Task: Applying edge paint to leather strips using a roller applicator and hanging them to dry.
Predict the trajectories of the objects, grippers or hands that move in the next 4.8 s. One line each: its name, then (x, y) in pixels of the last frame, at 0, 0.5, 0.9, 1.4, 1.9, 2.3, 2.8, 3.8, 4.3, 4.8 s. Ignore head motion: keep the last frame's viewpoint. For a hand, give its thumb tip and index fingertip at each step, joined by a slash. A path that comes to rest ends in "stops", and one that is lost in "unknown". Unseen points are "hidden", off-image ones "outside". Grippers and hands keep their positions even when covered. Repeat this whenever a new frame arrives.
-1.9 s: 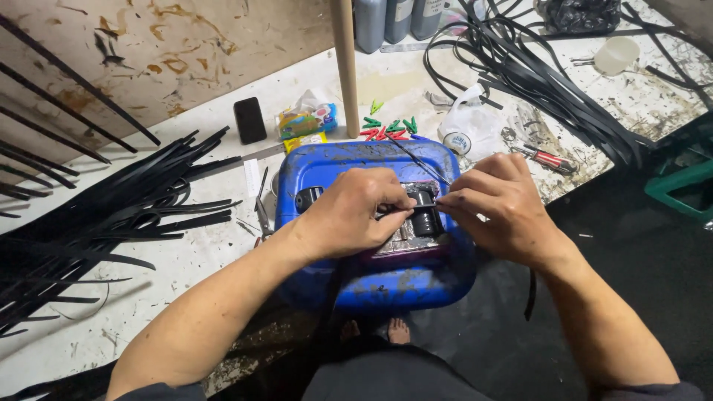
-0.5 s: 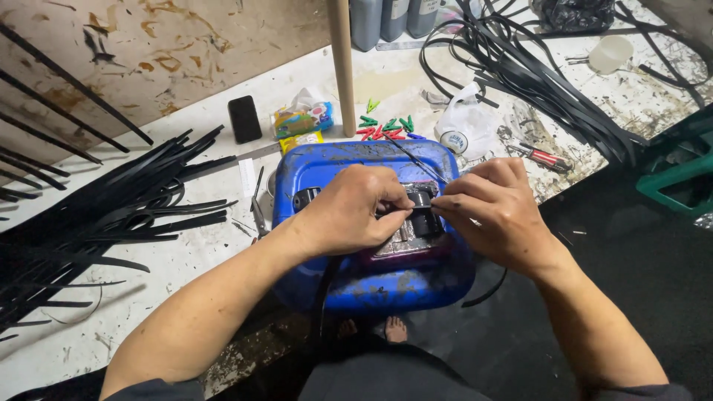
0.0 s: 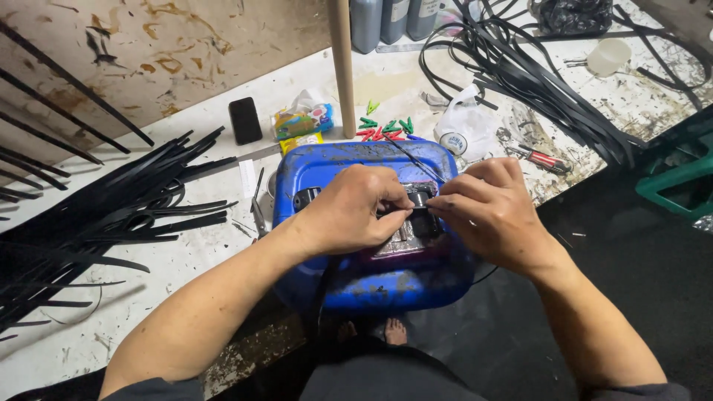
thin paint-stained metal rod: (416, 163) (416, 163) (416, 163) (416, 163) (416, 163) (411, 158) (470, 242) (463, 238) stops
right hand: (436, 207)/(437, 206) (440, 204)/(444, 206) (449, 203)/(455, 207) (458, 204)/(463, 208) (441, 170)/(444, 164) (431, 165)/(438, 163) (515, 257)/(502, 250) (501, 250)/(496, 248) (503, 247)/(496, 245) (500, 246)/(489, 238)

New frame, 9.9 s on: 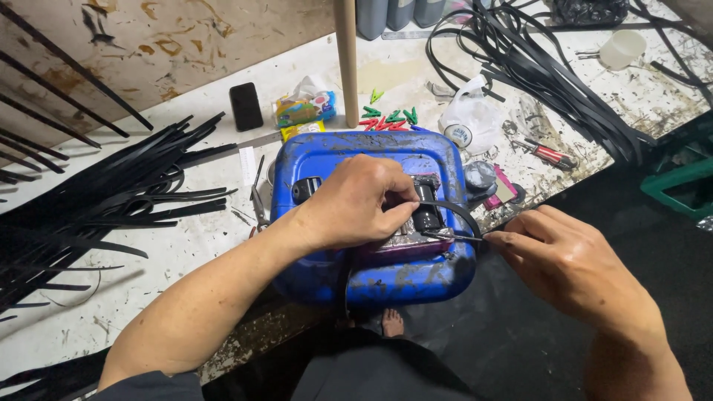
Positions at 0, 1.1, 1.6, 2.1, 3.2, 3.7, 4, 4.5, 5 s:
right hand: (505, 249)/(491, 243) (505, 240)/(498, 237) (511, 244)/(497, 240) (502, 241)/(495, 236) (505, 246)/(494, 242) (504, 245)/(493, 239) (508, 243)/(495, 238) (507, 241)/(495, 237) (528, 242)/(503, 239)

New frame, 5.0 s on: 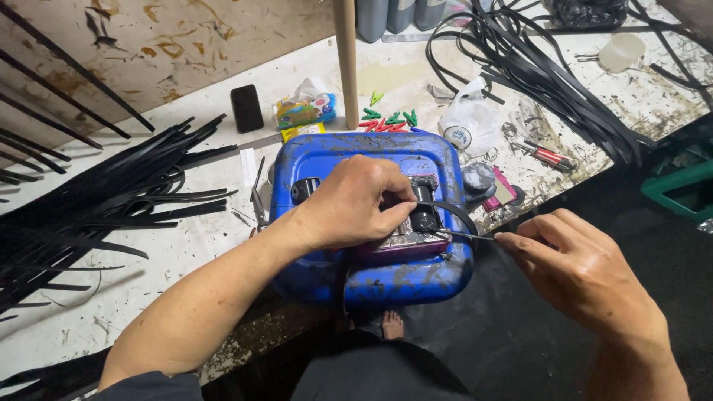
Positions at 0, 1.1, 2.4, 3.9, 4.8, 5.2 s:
thin paint-stained metal rod: (470, 236) (465, 237) (433, 187) (414, 164) stops
right hand: (525, 243)/(500, 240) (504, 245)/(493, 242) (454, 201)/(452, 196) (439, 238)/(431, 231) (434, 237)/(433, 231) (432, 235)/(432, 232)

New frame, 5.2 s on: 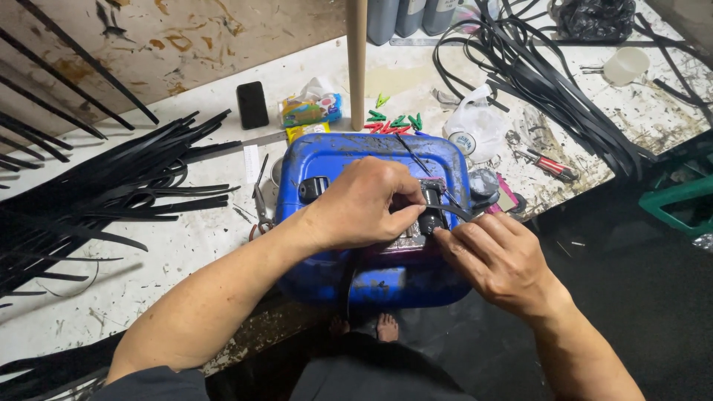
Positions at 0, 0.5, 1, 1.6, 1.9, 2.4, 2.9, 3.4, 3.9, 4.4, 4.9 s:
right hand: (440, 238)/(439, 235) (446, 237)/(451, 236) (475, 220)/(483, 216) (514, 170)/(525, 172) (489, 179)/(490, 177) (440, 230)/(440, 224) (436, 213)/(436, 223) (436, 213)/(434, 218) (423, 238)/(431, 245) (516, 194)/(516, 205) (479, 204)/(483, 217)

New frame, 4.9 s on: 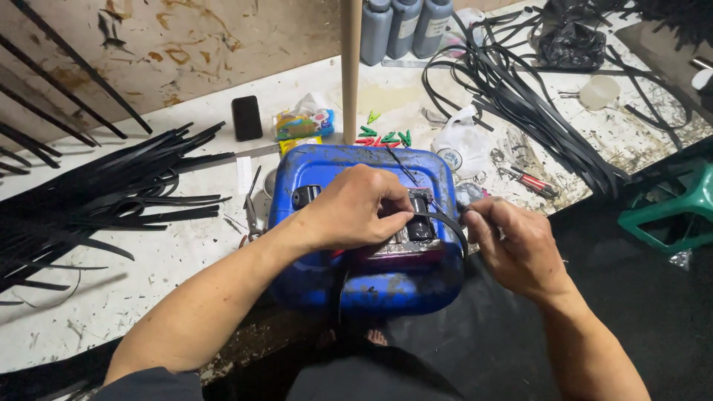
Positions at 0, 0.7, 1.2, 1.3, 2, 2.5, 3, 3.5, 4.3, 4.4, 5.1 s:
right hand: (471, 211)/(475, 223) (457, 163)/(448, 167) (445, 200)/(446, 171) (436, 200)/(446, 158) (422, 220)/(426, 213) (451, 214)/(457, 221) (437, 214)/(444, 219) (438, 215)/(443, 220) (431, 216)/(432, 212) (429, 212)/(429, 215) (461, 215)/(458, 217)

